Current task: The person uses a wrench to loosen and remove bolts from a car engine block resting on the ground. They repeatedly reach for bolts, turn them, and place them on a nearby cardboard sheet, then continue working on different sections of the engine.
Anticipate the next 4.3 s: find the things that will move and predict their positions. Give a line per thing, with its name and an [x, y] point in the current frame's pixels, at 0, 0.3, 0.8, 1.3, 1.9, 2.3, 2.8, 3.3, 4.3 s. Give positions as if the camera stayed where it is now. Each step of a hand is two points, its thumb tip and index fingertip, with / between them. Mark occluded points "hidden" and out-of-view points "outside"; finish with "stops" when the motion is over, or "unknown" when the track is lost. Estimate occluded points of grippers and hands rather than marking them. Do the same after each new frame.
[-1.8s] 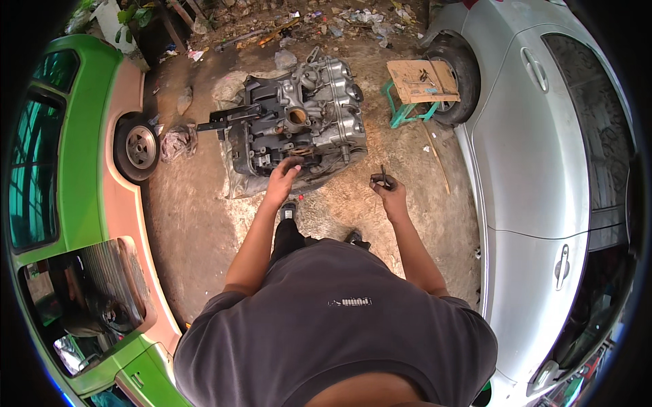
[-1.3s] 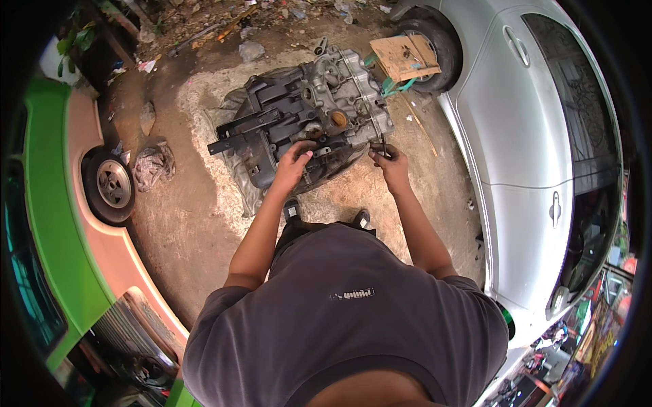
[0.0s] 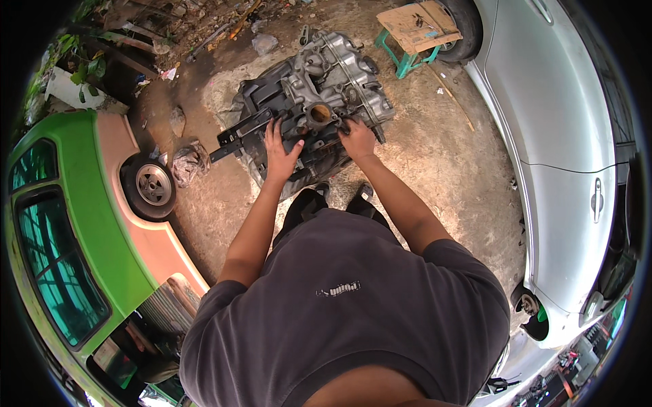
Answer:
small dark metal wrench: [343, 126] [347, 124] [358, 128] [363, 131] [361, 130] stops
left hand: [302, 142]/[280, 119] [307, 119]/[289, 93] [322, 125]/[319, 86] unknown
right hand: [338, 132]/[343, 121] [341, 129]/[349, 119] [348, 131]/[360, 123] [353, 130]/[366, 123] [350, 127]/[363, 123] [349, 130]/[357, 122] stops

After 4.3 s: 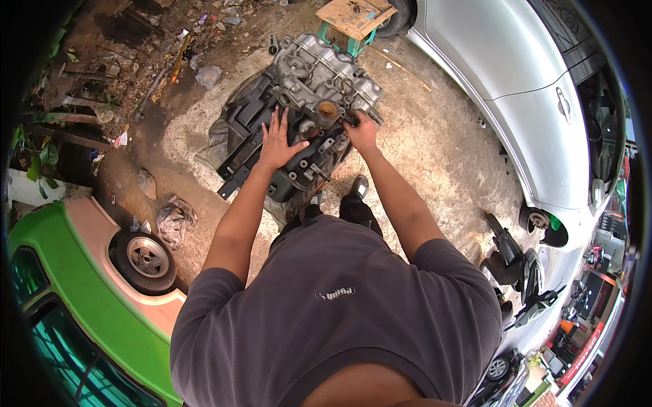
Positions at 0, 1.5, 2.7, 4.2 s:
small dark metal wrench: [351, 119] [362, 118] [331, 119] [356, 114]
right hand: [343, 122]/[347, 112] [351, 114]/[356, 109] [326, 125]/[330, 118] [347, 117]/[349, 112]

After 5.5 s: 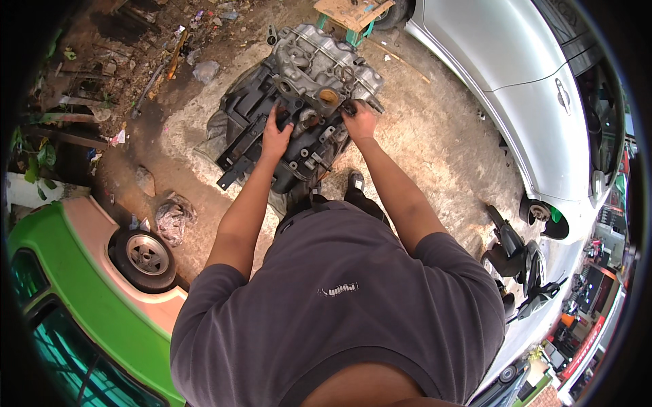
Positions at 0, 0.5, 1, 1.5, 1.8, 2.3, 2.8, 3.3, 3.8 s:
small dark metal wrench: [349, 109] [349, 110] [350, 109] [350, 113] [353, 109] [351, 125] [356, 129] [347, 128] [347, 138]
right hand: [342, 110]/[346, 102] [342, 114]/[346, 104] [342, 110]/[344, 103] [343, 113]/[345, 105] [345, 112]/[346, 103] [345, 129]/[345, 117] [348, 135]/[350, 113] [344, 137]/[349, 108] [341, 143]/[348, 113]

